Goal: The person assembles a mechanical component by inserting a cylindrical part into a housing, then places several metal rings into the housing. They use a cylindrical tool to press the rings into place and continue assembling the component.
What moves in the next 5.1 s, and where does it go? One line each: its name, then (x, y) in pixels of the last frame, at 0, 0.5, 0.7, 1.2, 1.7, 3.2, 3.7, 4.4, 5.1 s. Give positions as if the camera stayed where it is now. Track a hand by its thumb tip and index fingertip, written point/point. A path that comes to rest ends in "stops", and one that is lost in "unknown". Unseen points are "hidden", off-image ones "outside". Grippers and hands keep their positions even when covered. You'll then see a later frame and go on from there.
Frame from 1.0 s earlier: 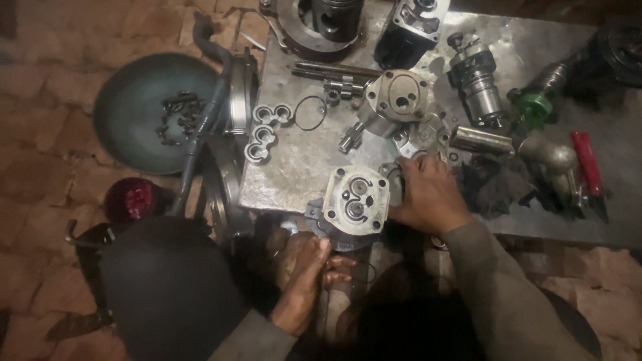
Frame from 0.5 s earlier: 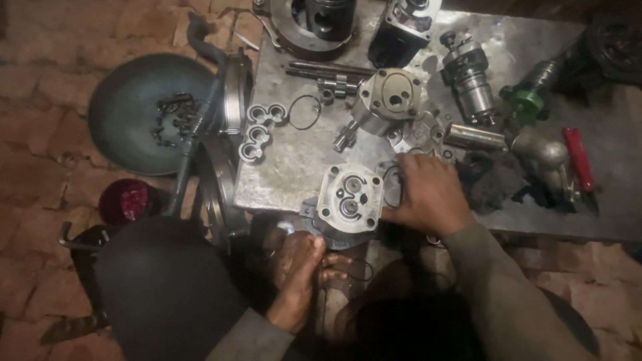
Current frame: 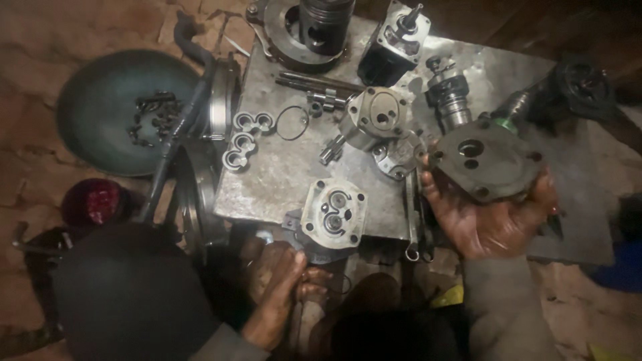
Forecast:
metal cover plate with holes: (485, 160) (452, 184) (451, 187) (432, 183) (423, 185) (361, 215) (333, 220) (325, 218) (321, 222)
gear pump housing with dark flange: (330, 217) (327, 220) (331, 219) (329, 220) (332, 220) (324, 222) (314, 228) (306, 229) (308, 230)
left hand: (299, 256)/(316, 257) (299, 257)/(314, 254) (301, 258)/(315, 251) (302, 257)/(313, 256) (302, 258)/(311, 263) (307, 264)/(309, 243) stops
right hand: (549, 180)/(471, 136) (516, 196)/(445, 146) (515, 185)/(438, 146) (472, 175)/(428, 140) (483, 171)/(429, 147) (357, 172)/(356, 182) (313, 196)/(312, 193) (321, 263)/(319, 185) (324, 265)/(316, 194)

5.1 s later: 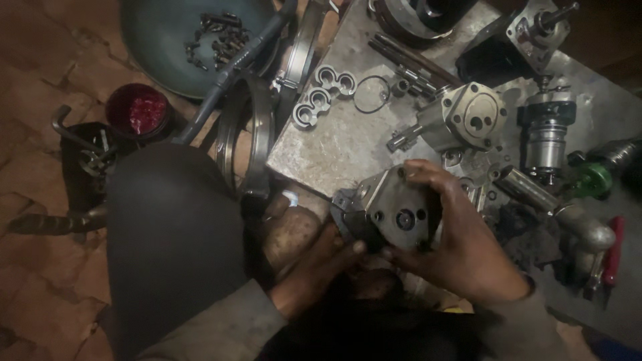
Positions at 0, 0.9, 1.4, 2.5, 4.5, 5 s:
metal cover plate with holes: (403, 211) (406, 213) (409, 212) (516, 207) (453, 198) (453, 198)
gear pump housing with dark flange: (367, 211) (368, 212) (369, 210) (391, 213) (372, 233) (366, 236)
left hand: (359, 246)/(362, 223) (358, 249)/(361, 223) (366, 238)/(359, 213) (363, 232)/(358, 201) unknown
right hand: (388, 256)/(411, 180) (394, 258)/(418, 193) (388, 250)/(418, 188) (550, 200)/(519, 162) (361, 190)/(378, 163) (359, 195)/(376, 167)

